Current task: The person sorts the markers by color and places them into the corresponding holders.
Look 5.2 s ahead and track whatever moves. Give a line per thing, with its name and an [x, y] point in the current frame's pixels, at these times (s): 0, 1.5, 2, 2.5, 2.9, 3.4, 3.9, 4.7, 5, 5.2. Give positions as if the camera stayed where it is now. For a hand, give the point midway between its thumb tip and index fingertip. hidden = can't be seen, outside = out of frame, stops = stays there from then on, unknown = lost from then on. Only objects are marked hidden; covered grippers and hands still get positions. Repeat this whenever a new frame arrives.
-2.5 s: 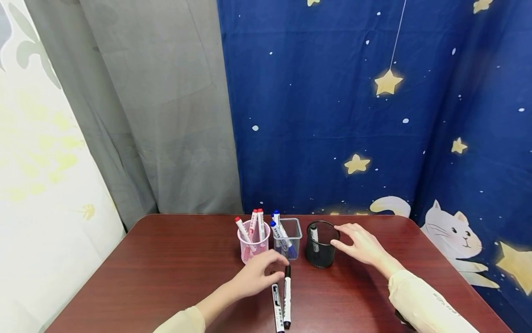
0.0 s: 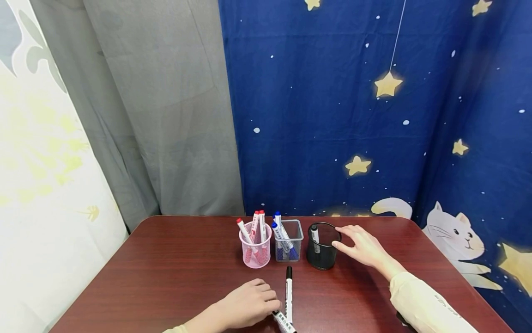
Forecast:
black-capped white marker: [282, 320] [306, 286] [310, 265] [306, 239] [307, 219] [313, 206] [318, 204] [316, 231] [319, 240] [319, 240]
left hand: [270, 311] [301, 290] [304, 270] [302, 243] [303, 222] [309, 209] [314, 205] [313, 209] [308, 207] [302, 218]

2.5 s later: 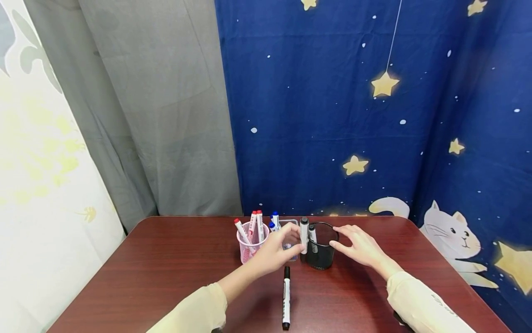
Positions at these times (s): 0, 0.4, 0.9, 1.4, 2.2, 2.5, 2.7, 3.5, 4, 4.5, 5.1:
black-capped white marker: [303, 239] [304, 218] [310, 206] [316, 204] [313, 231] [317, 240] stops
left hand: [300, 243] [300, 222] [306, 209] [312, 205] [310, 209] [305, 207] [300, 218] [279, 300] [282, 306] [279, 310] [285, 306]

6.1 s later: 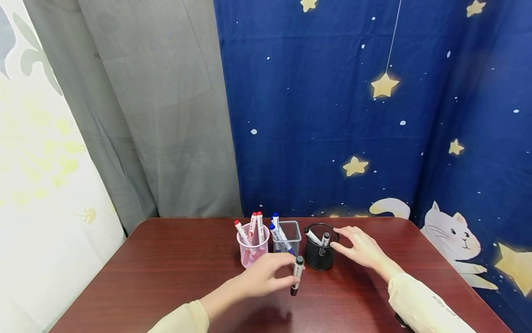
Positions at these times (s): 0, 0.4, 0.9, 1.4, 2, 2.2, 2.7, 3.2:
black-capped white marker: [297, 276] [301, 254] [309, 236] [311, 225] [312, 217] [313, 215] [316, 214] [319, 228]
left hand: [296, 277] [300, 254] [309, 234] [312, 221] [312, 212] [312, 210] [317, 209] [319, 212]

